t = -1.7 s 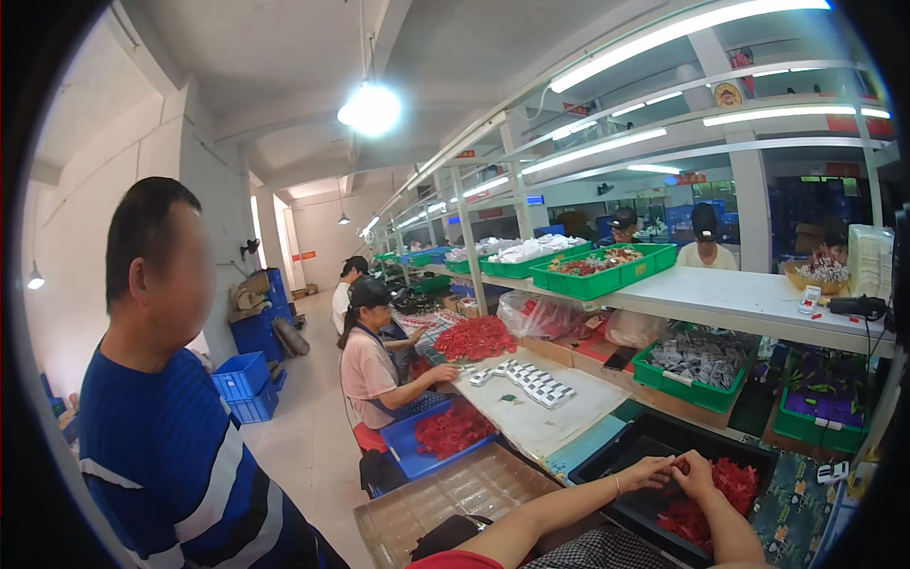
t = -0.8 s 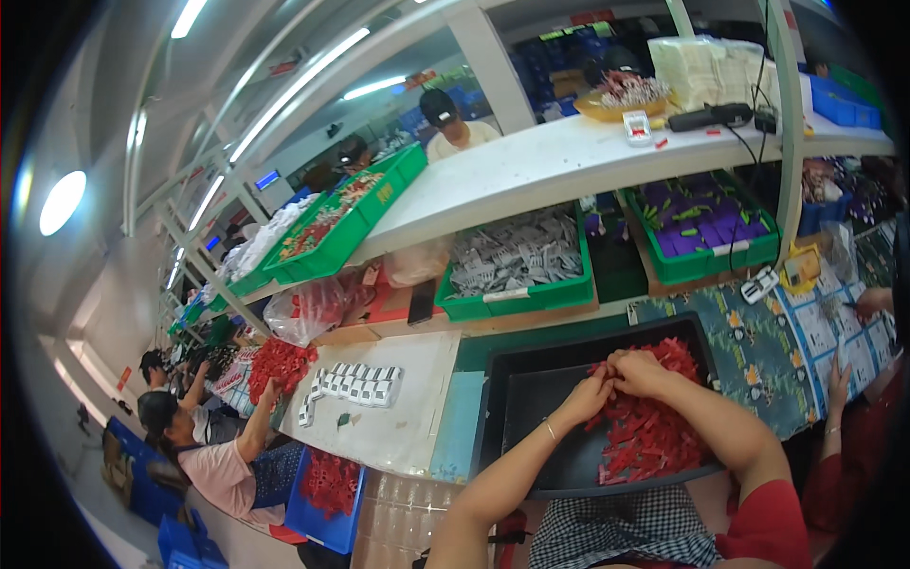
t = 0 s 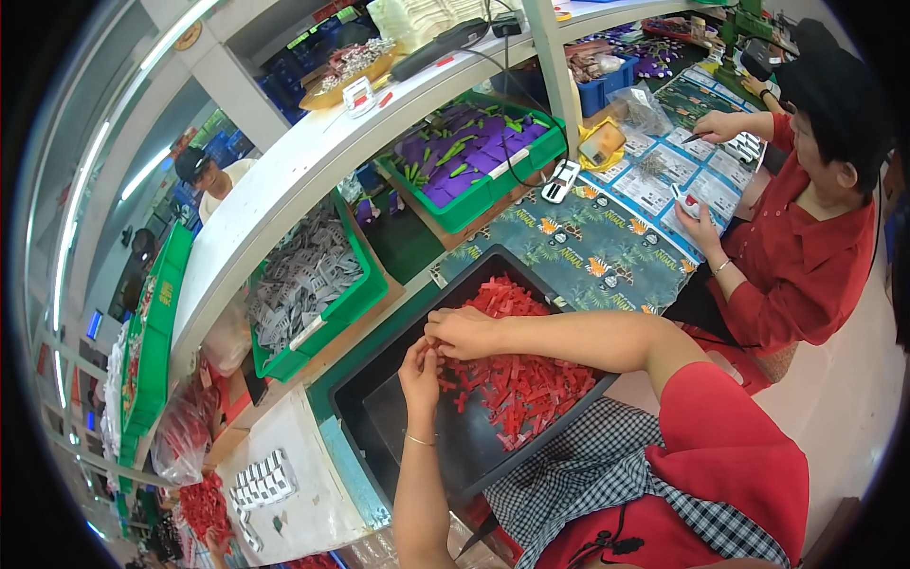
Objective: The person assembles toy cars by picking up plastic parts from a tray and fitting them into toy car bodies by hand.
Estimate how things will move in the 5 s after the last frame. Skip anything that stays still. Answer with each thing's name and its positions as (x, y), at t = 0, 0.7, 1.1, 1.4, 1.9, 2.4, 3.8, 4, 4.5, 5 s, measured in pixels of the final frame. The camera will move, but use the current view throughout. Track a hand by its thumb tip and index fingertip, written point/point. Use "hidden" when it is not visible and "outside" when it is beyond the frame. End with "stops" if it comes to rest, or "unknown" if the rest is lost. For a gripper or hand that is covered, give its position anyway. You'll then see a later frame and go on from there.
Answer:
small red plastic part: (431, 341) (437, 337) (441, 334) (452, 323) (430, 323) (441, 319) (430, 341) (432, 348) (426, 339) hidden
left hand: (432, 350)/(433, 338) (439, 347)/(435, 337) (444, 339)/(442, 328) (453, 326)/(451, 321) (411, 328)/(424, 322) (428, 323)/(438, 313) (423, 342)/(442, 340) (430, 348)/(443, 344) (415, 343)/(434, 340) (525, 434)/(528, 410)
right hand: (441, 349)/(438, 340) (443, 349)/(440, 339) (446, 340)/(443, 333) (457, 329)/(453, 325) (438, 307)/(428, 296) (442, 314)/(434, 309) (441, 349)/(439, 337) (441, 351)/(437, 341) (433, 344)/(432, 337) (443, 333)/(437, 326)

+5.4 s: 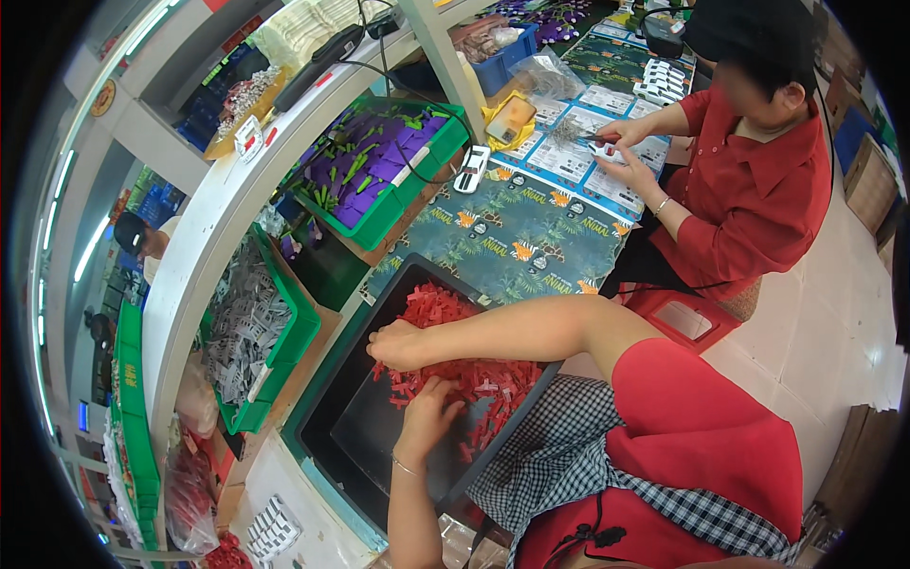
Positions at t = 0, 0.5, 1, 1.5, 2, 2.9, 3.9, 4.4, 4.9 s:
white toy car body: hidden hidden hidden hidden hidden hidden (533, 245) (542, 253) (372, 361)
left hand: (460, 406)/(458, 386) (475, 421)/(474, 411) (493, 434)/(493, 404) (489, 433)/(489, 419) (503, 412)/(500, 395) (510, 399)/(512, 370) (478, 363)/(479, 349) (542, 280)/(559, 249) (343, 374)/(360, 331)
right hand: (388, 358)/(382, 352) (396, 367)/(394, 362) (407, 374)/(403, 369) (398, 383)/(397, 376) (421, 367)/(414, 361) (424, 366)/(417, 362) (397, 391)/(393, 389) (408, 406)/(398, 397) (373, 352)/(372, 343)

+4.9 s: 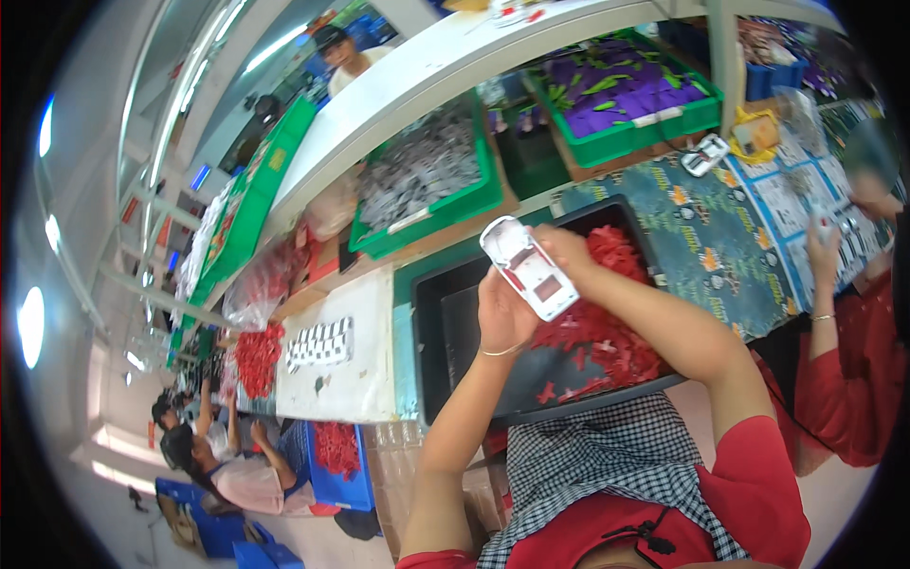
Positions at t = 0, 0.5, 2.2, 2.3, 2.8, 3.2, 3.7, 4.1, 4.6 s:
white toy car body: (529, 267) (499, 285) (502, 299) (501, 299) (489, 302) (374, 330) (348, 341) (314, 367) (290, 370)
bunch of white toy cars: (333, 341) (333, 341) (333, 341) (333, 341) (333, 341) (333, 341) (333, 342) (301, 351) (307, 351)
small red plastic part: hidden (500, 272) (528, 269) (528, 269) hidden hidden hidden hidden hidden
left hand: (494, 262)/(532, 234) (486, 263)/(513, 255) (524, 274)/(528, 273) (525, 274)/(528, 272) (521, 270)/(524, 271) (449, 318)/(414, 286) (367, 346)/(352, 334) (331, 336)/(313, 330) (440, 305)/(432, 285)
right hand: (524, 256)/(527, 248) (513, 278)/(510, 274) (527, 271)/(521, 250) (527, 271)/(521, 250) (524, 264)/(517, 246) (525, 262)/(517, 255) (562, 333)/(548, 314) (566, 344)/(543, 331) (553, 324)/(540, 310)

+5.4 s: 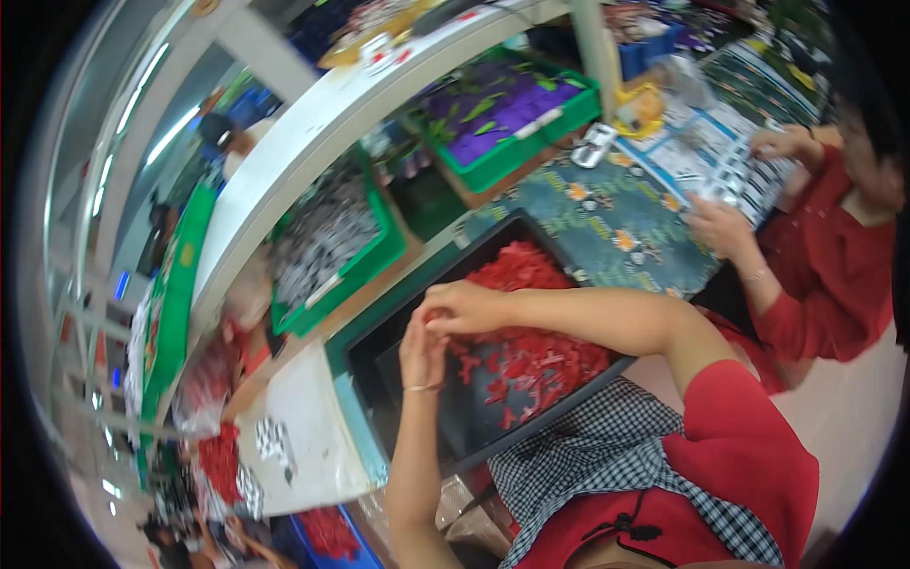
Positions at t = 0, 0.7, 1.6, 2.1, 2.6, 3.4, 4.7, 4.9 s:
white toy car body: hidden (648, 263) (650, 265) (560, 237) (399, 334) (422, 331) (439, 339) (445, 338)
left hand: (416, 319)/(425, 306) (408, 324)/(402, 313) (635, 290)/(665, 263) (541, 228)/(554, 216) (372, 334)/(394, 312) (395, 328)/(418, 311) (439, 325)/(448, 320) (445, 326)/(453, 322)
right hand: (433, 329)/(422, 320) (459, 344)/(449, 337) (456, 373)/(432, 353) (481, 343)/(470, 334) (453, 340)/(447, 334) (444, 313)/(443, 303) (446, 325)/(426, 293) (446, 319)/(429, 297)

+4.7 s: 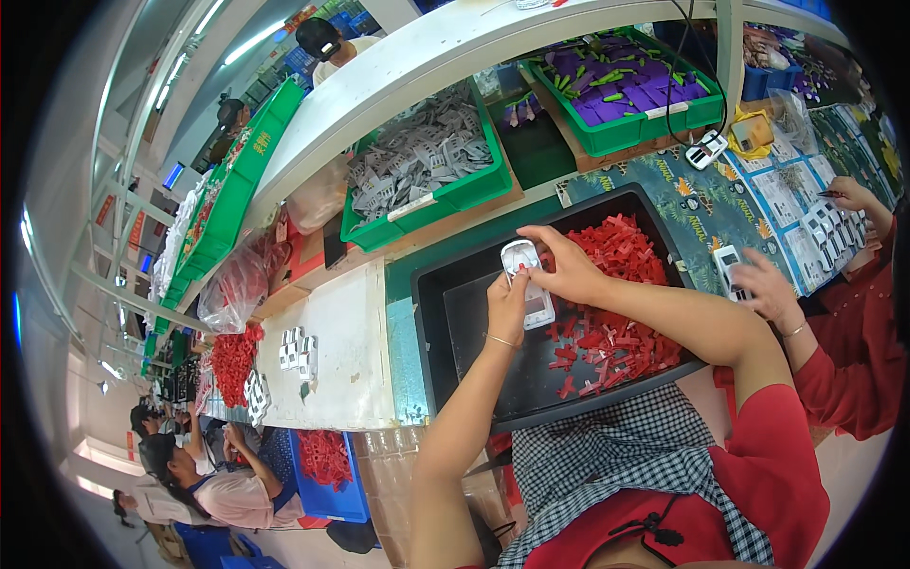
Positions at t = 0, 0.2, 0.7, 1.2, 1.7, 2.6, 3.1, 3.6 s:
white toy car body: (528, 283) (533, 284) (533, 285) (533, 287) (528, 289) (320, 360) (354, 379) (354, 379)
white toy car body: (734, 275) (734, 275) (734, 275) (734, 275) (734, 275) (727, 271) (680, 259) (527, 271)
left hand: (524, 271)/(533, 269) (529, 274)/(538, 272) (528, 275)/(537, 274) (528, 279)/(534, 277) (514, 273)/(521, 274) (331, 340)/(304, 338) (562, 326)/(562, 286) (529, 270)/(531, 265)
right hand: (533, 272)/(523, 234) (534, 267)/(522, 240) (533, 267)/(522, 243) (532, 268)/(522, 248) (521, 267)/(519, 246) (703, 303)/(716, 270) (681, 284)/(682, 239) (583, 301)/(573, 299)

